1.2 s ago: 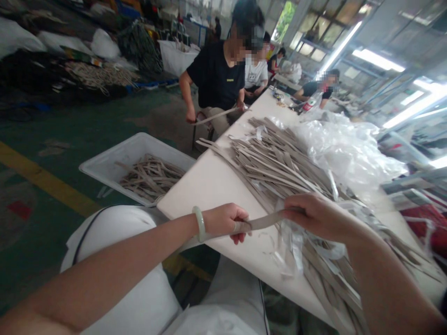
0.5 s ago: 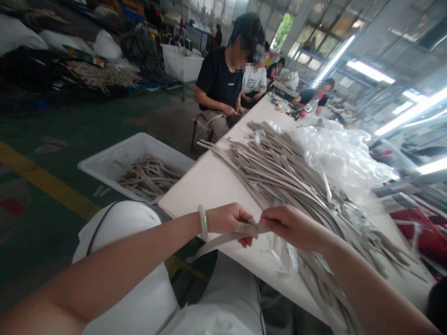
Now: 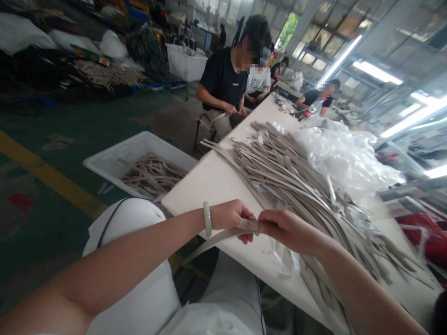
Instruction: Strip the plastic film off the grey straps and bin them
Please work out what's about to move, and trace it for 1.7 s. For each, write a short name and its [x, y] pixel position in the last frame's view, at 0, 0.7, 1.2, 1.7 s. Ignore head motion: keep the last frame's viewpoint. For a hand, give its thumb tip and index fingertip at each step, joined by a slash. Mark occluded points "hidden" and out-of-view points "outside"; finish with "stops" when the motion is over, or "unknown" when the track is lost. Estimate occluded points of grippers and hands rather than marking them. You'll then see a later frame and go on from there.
grey strap: [256, 226] [260, 207] [238, 174] [283, 185]
left hand: [265, 228]/[256, 234] [242, 227]/[248, 234] [245, 176]/[243, 185] [246, 208]/[238, 212]
right hand: [259, 227]/[264, 233] [298, 200]/[305, 211] [240, 221]/[235, 229] [252, 200]/[247, 202]

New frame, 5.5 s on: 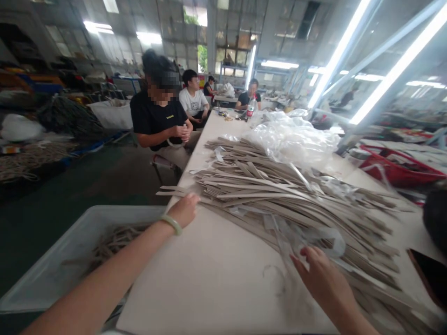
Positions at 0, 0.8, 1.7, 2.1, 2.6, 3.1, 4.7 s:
grey strap: hidden hidden hidden hidden [262, 210] [239, 228] [258, 268]
clear plastic film sleeve: hidden [266, 245] [209, 333] [238, 317] [210, 300] [201, 299] outside
left hand: [206, 210]/[211, 207] [269, 289]/[267, 294] outside [250, 291]/[238, 286] [212, 292]/[201, 292] [206, 272]/[196, 276] [234, 319]/[234, 331]
right hand: [293, 257]/[299, 260] [286, 234]/[272, 219] [272, 271]/[259, 253] [222, 330]/outside [241, 202]/[240, 199] [251, 226]/[240, 227] [264, 271]/[255, 261]

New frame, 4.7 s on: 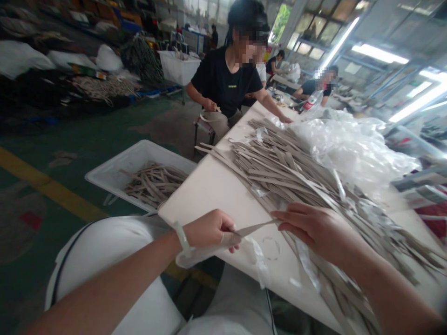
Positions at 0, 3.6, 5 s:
grey strap: [274, 221] [261, 281] [258, 262]
clear plastic film sleeve: [213, 249] [215, 219] [225, 221]
left hand: [242, 241]/[238, 249] [257, 267]/[251, 267] [206, 169]/[204, 174]

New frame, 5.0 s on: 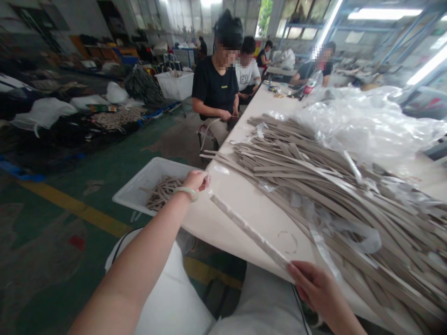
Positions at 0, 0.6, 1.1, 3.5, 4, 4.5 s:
grey strap: [276, 256] [280, 258] [279, 267] [276, 205] [257, 181] [242, 185]
clear plastic film sleeve: [237, 221] [241, 220] [246, 241] [230, 202] [242, 184] [231, 192]
left hand: [212, 174]/[211, 179] [215, 174]/[213, 171] [254, 255]/[242, 244] [204, 194]/[201, 192] [241, 224]/[237, 221] [260, 218]/[258, 227]
right hand: [287, 266]/[286, 276] [288, 262]/[288, 278] [296, 284]/[305, 304] unknown

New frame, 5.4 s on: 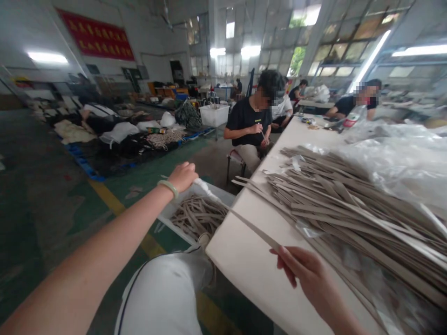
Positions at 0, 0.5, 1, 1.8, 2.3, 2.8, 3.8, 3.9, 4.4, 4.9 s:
grey strap: [251, 226] [210, 211] hidden hidden hidden hidden hidden hidden hidden hidden
clear plastic film sleeve: [204, 187] [183, 185] hidden hidden hidden hidden hidden hidden hidden hidden
clear plastic film sleeve: [307, 231] [307, 231] [307, 231] [271, 254] [274, 290] [236, 272] [231, 239] [230, 239] [245, 269] [231, 253]
grey strap: hidden hidden hidden hidden hidden hidden [291, 199] [295, 219] [277, 279] [324, 291]
left hand: [194, 180]/[194, 183] [180, 177]/[181, 181] [243, 197]/[244, 194] [299, 254]/[289, 251] [248, 208]/[248, 205] [248, 194]/[246, 202] [244, 192]/[245, 200] [246, 194]/[246, 202] [292, 255]/[279, 263] [255, 219]/[251, 231]
right hand: [277, 248]/[274, 266] [229, 220]/[228, 231] [320, 251]/[316, 232] [242, 334]/outside outside outside [289, 201]/[280, 191] [299, 219]/[285, 204] [287, 253]/[269, 243] [302, 269]/[293, 271]

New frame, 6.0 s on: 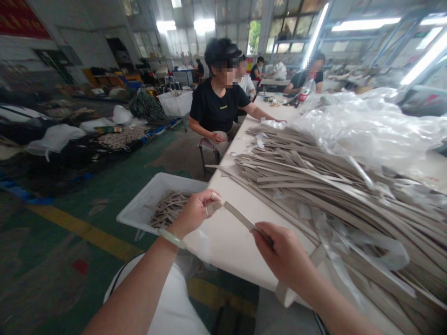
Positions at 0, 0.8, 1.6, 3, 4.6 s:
clear plastic film sleeve: [203, 237] [207, 240] [205, 250] [227, 269] [218, 224]
grey strap: [272, 247] [279, 250] [274, 250] [260, 264] [299, 263]
left hand: [224, 203]/[221, 208] [224, 207]/[217, 211] [239, 232]/[235, 234] [253, 262]/[253, 268] [285, 253]/[287, 252]
right hand: [255, 233]/[264, 248] [260, 238]/[270, 255] [252, 238]/[256, 249] [265, 270]/[266, 278] [322, 284]/[335, 300]

